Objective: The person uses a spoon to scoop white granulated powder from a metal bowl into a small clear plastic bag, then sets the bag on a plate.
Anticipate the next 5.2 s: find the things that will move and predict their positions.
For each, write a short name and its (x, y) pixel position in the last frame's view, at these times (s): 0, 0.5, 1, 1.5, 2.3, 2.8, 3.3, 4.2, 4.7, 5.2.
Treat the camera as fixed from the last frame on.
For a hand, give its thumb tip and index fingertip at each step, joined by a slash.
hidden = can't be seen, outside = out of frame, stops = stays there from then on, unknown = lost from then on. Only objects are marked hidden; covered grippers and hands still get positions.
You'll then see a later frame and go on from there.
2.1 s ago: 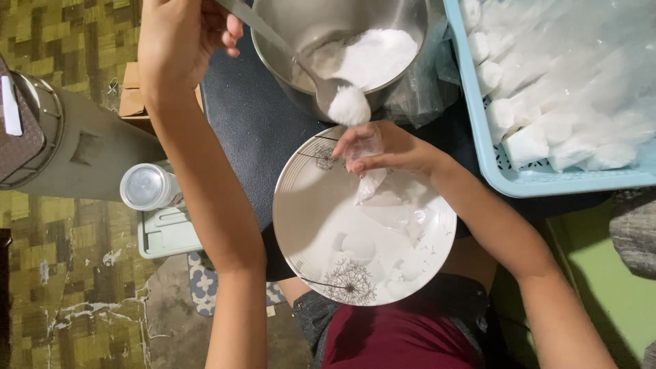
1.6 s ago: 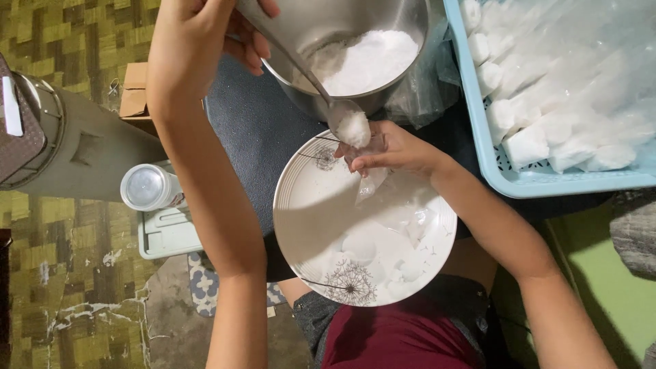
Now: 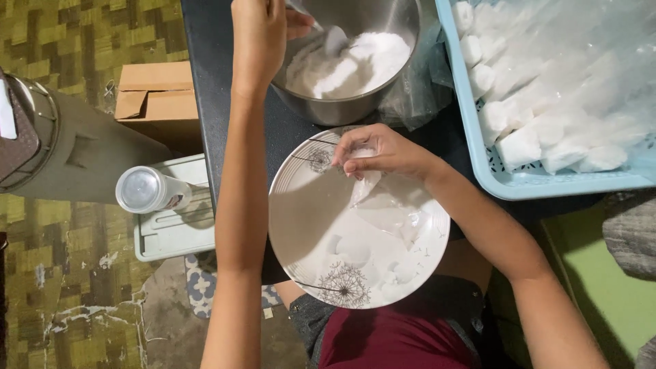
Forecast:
metal spoon: (319, 28) (316, 40) (299, 30) (292, 63) (311, 73) (316, 79) (338, 121) (287, 11) (308, 46) (297, 40)
left hand: outside/(283, 4) outside outside outside/(259, 13) outside/(279, 20) outside/(294, 33) (337, 70)/(341, 105) (214, 5)/(248, 15) outside/(296, 20) outside

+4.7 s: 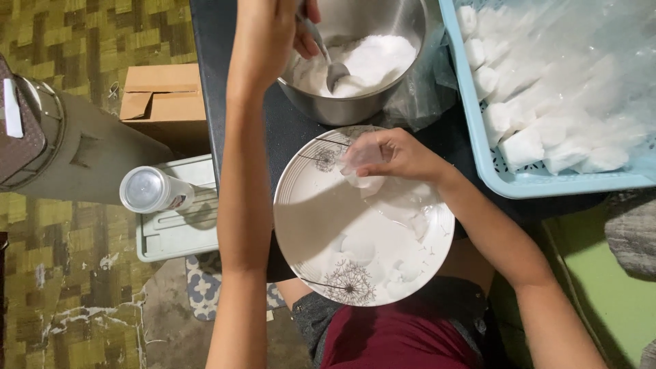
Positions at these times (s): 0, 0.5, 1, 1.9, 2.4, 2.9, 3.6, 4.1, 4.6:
metal spoon: (320, 44) (308, 39) (293, 42) (293, 70) (314, 79) (284, 39) (313, 44) (308, 38) (284, 57)
left hand: outside/(309, 19) outside outside outside/(242, 3) outside/(287, 29) outside outside/(296, 11) outside outside
right hand: (358, 175)/(346, 158) (356, 169)/(340, 158) (358, 170)/(340, 153) (360, 167)/(344, 142) (360, 164)/(353, 150) (359, 164)/(348, 154) (359, 168)/(347, 158) (360, 169)/(345, 156) (360, 171)/(340, 145)

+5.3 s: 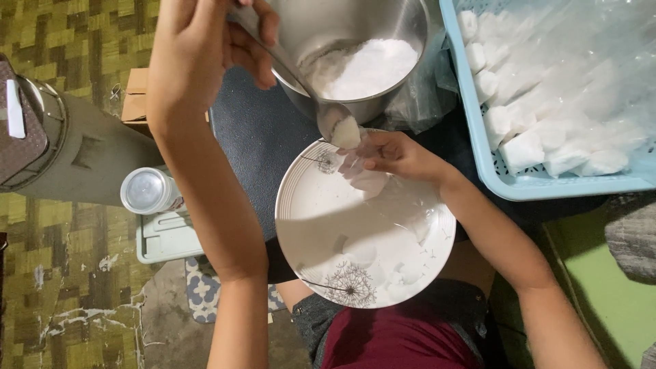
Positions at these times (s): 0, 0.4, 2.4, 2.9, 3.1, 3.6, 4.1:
metal spoon: (295, 75) (314, 89) (263, 45) (267, 50) (265, 52) (270, 65) (256, 72)
left hand: outside/(250, 7) outside/(284, 38) (147, 21)/(187, 9) (168, 16)/(204, 16) (161, 5)/(204, 15) outside/(192, 9) outside/(202, 15)

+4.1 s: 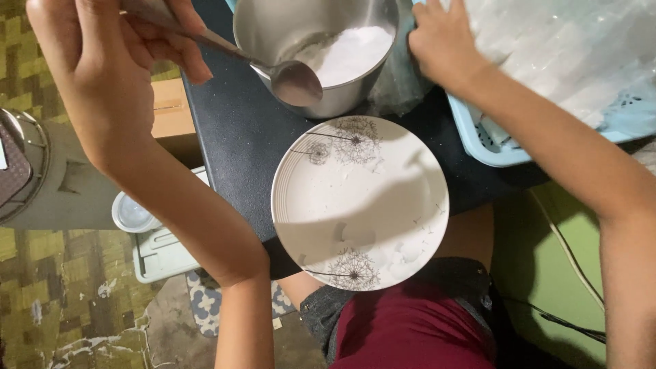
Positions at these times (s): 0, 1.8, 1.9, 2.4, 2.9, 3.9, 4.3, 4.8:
metal spoon: (231, 50) (245, 58) (244, 58) (235, 49) (192, 15) (291, 36) (278, 29) (260, 20)
small clear plastic bag: hidden (357, 185) (355, 184) (350, 186) (367, 152) (383, 142) (391, 136) (381, 145)
left hand: outside (130, 15)/(129, 70) (123, 6)/(143, 36) outside (15, 0)/(64, 47) outside/(270, 6) outside outside
right hand: (432, 48)/(427, 44) (373, 156)/(382, 157) (358, 136)/(379, 142) (346, 155)/(351, 153) (341, 116)/(341, 125) (371, 94)/(368, 90) (383, 80)/(364, 94) (363, 114)/(368, 110)

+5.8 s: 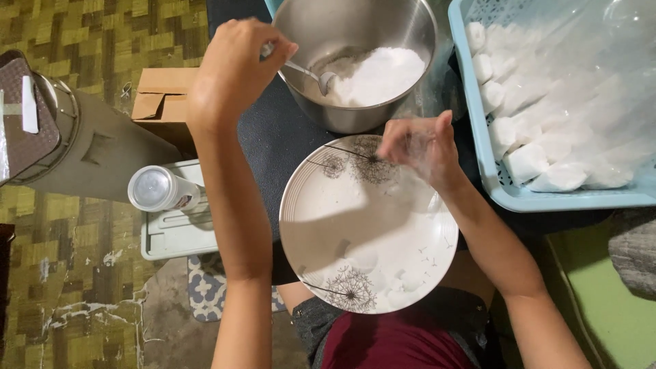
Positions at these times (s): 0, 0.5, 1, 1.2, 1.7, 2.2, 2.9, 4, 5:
metal spoon: (295, 67) (295, 66) (295, 66) (295, 66) (295, 66) (294, 67) (323, 50) (324, 54) (320, 29)
small clear plastic bag: (422, 164) (409, 157) (409, 156) (404, 161) (390, 144) (404, 150) (405, 156) (408, 166) (412, 169)
left hand: (289, 45)/(285, 56) (396, 127)/(364, 132) (385, 119)/(374, 140) (401, 148)/(373, 150) (365, 112)/(332, 129) (272, 28)/(240, 29) outside/(314, 33) (246, 4)/(269, 35) outside/(249, 24)
right hand: (443, 116)/(390, 154) (428, 108)/(404, 143) (432, 113)/(402, 152) (428, 113)/(405, 150) (362, 173)/(388, 92) (373, 148)/(375, 117) (373, 148)/(368, 133) (381, 145)/(364, 136) (380, 150)/(371, 145)

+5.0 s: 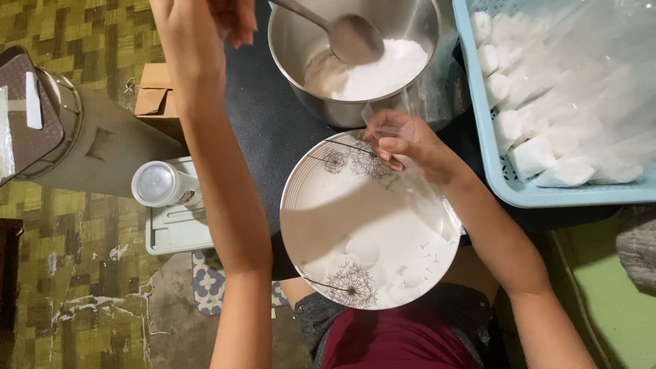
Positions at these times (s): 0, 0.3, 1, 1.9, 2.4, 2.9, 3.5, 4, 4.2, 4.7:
metal spoon: (316, 18) (304, 27) (330, 37) (319, 47) (346, 59) (313, 19) (320, 48) (314, 31) (312, 39) (334, 58)
left hand: outside/(243, 14) outside/(286, 12) outside/(299, 9) outside/(278, 6) outside/(334, 30) outside/(254, 21) outside/(304, 21) outside/(258, 18) outside/(232, 18) outside/(303, 14)

